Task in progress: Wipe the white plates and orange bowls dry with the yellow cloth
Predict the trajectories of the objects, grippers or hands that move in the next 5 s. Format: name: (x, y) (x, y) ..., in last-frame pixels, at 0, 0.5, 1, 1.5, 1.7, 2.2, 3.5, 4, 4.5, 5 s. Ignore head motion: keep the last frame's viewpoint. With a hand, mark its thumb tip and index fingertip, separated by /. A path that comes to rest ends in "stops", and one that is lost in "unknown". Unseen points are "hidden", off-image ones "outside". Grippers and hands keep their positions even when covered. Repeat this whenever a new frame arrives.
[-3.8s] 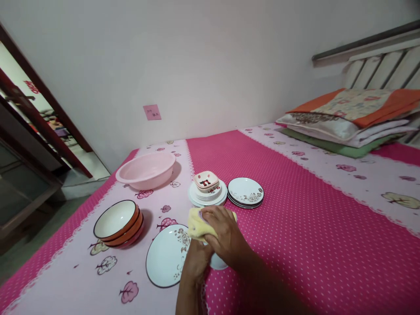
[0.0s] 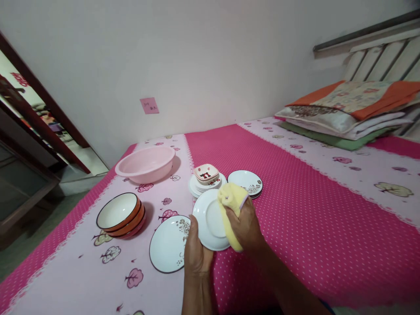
yellow cloth: (231, 210) (206, 229) (221, 208) (217, 213) (216, 216) (201, 234) (239, 218) (257, 223) (260, 217) (253, 214)
white floral plate with dark rim: (213, 220) (203, 217) (218, 226) (207, 219) (201, 217) (208, 216) (212, 214) (232, 222) (233, 223) (221, 219)
left hand: (193, 213)/(203, 203) (181, 217)/(194, 206) (201, 213)/(209, 202) (184, 217)/(194, 204) (178, 217)/(189, 204) (182, 220)/(192, 217) (219, 219)/(212, 205) (250, 237)/(243, 212) (207, 211)/(217, 208) (198, 214)/(204, 208)
right hand: (228, 206)/(231, 187) (209, 233)/(200, 212) (221, 214)/(222, 192) unknown

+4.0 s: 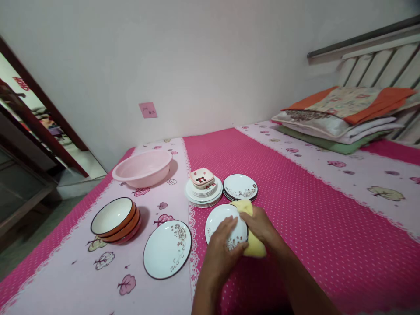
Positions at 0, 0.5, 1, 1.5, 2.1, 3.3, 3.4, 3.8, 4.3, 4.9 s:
yellow cloth: (251, 228) (254, 222) (247, 219) (228, 219) (211, 238) (216, 214) (214, 221) (222, 234) (222, 215) (215, 239)
white floral plate with dark rim: (226, 227) (227, 229) (216, 224) (224, 231) (214, 220) (219, 228) (218, 227) (213, 225) (220, 230) (206, 219)
left hand: (244, 243)/(237, 218) (202, 217)/(211, 213) (193, 219)/(200, 213) (207, 218)/(216, 212) (193, 219)/(208, 214) (200, 217)/(209, 208) (198, 217)/(207, 209) (193, 216)/(204, 212) (200, 216)/(210, 210) (184, 219)/(196, 212)
right hand: (241, 213)/(236, 211) (241, 209)/(235, 204) (245, 202)/(244, 197) (227, 214)/(224, 204) (218, 244)/(208, 246) (224, 227)/(209, 212) (222, 234)/(203, 223) (221, 244)/(209, 251) (228, 223)/(218, 210) (218, 242)/(208, 232)

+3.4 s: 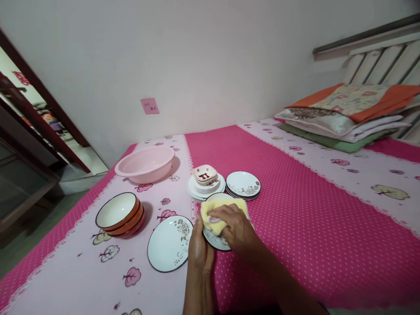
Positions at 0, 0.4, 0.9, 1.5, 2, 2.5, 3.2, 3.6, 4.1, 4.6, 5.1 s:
yellow cloth: (220, 214) (227, 228) (227, 209) (218, 234) (227, 238) (238, 256) (241, 245) stops
white floral plate with dark rim: (221, 222) (216, 221) (222, 225) (209, 214) (190, 212) (196, 212) (199, 212) (215, 205) (250, 185) (246, 185) (242, 182)
left hand: (201, 212)/(210, 205) (196, 211)/(207, 208) (203, 211)/(213, 205) (187, 214)/(199, 207) (164, 219)/(175, 206) (170, 216)/(180, 204) (174, 214)/(185, 204) (188, 208)/(195, 197) (196, 210)/(205, 204) (202, 210)/(208, 208) (203, 210)/(210, 209)
right hand: (225, 229)/(207, 218) (224, 239)/(212, 245) (231, 218)/(221, 206) (221, 237)/(211, 227) (232, 242)/(224, 240) (216, 225)/(220, 233) (216, 216)/(219, 226) (233, 204)/(235, 214) (263, 192)/(264, 200) (256, 191)/(255, 197) (255, 193)/(262, 191)

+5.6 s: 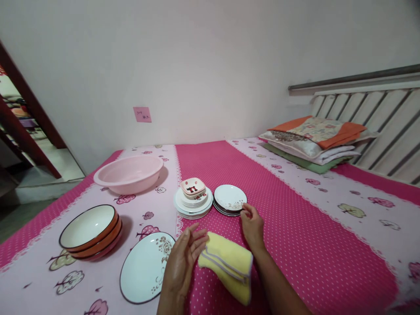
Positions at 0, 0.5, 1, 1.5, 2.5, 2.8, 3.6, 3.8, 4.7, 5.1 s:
white floral plate with dark rim: (147, 267) (147, 267) (147, 267) (147, 267) (147, 267) (147, 267) (147, 267) (147, 267) (168, 261) (188, 239)
left hand: (190, 228)/(197, 226) (191, 228)/(198, 225) (193, 227)/(200, 225) (194, 228)/(202, 225) (197, 229)/(202, 228) (194, 234)/(198, 233) (109, 300)/(109, 292) (128, 273)/(124, 271) (152, 255)/(152, 246) (168, 233)/(176, 222)
right hand: (242, 211)/(243, 206) (242, 213)/(243, 206) (241, 215)/(242, 205) (241, 218)/(241, 207) (216, 251)/(217, 245) (206, 269)/(206, 245) (216, 268)/(208, 247) stops

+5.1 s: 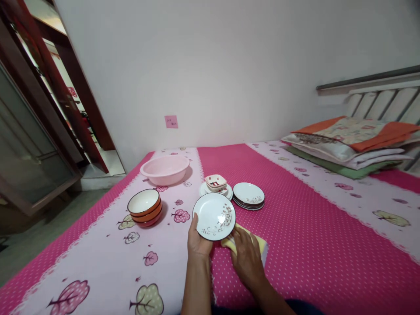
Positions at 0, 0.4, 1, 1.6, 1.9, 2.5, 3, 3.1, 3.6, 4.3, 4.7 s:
yellow cloth: (245, 244) (245, 244) (253, 232) (249, 229) (253, 223) (222, 219) (245, 245) (250, 229) (235, 220) (244, 224) (215, 235)
white floral plate with dark rim: (214, 216) (208, 215) (206, 214) (214, 219) (213, 222) (223, 237) (224, 236) (225, 237) (225, 236) (220, 228) (231, 236)
left hand: (198, 211)/(203, 206) (190, 211)/(197, 205) (187, 209)/(194, 202) (194, 213)/(203, 206) (194, 215)/(204, 211) (206, 224)/(218, 221) (207, 220)/(218, 220) (207, 221)/(216, 220) (208, 219)/(220, 218) (199, 218)/(212, 214) (207, 221)/(221, 223)
right hand: (237, 246)/(231, 228) (235, 243)/(229, 229) (252, 222)/(251, 219) (247, 219)/(246, 215) (252, 213)/(253, 213) (224, 223)/(221, 217) (249, 245)/(245, 251) (252, 229)/(248, 232) (233, 229)/(222, 220) (241, 212)/(240, 211) (220, 242)/(213, 237)

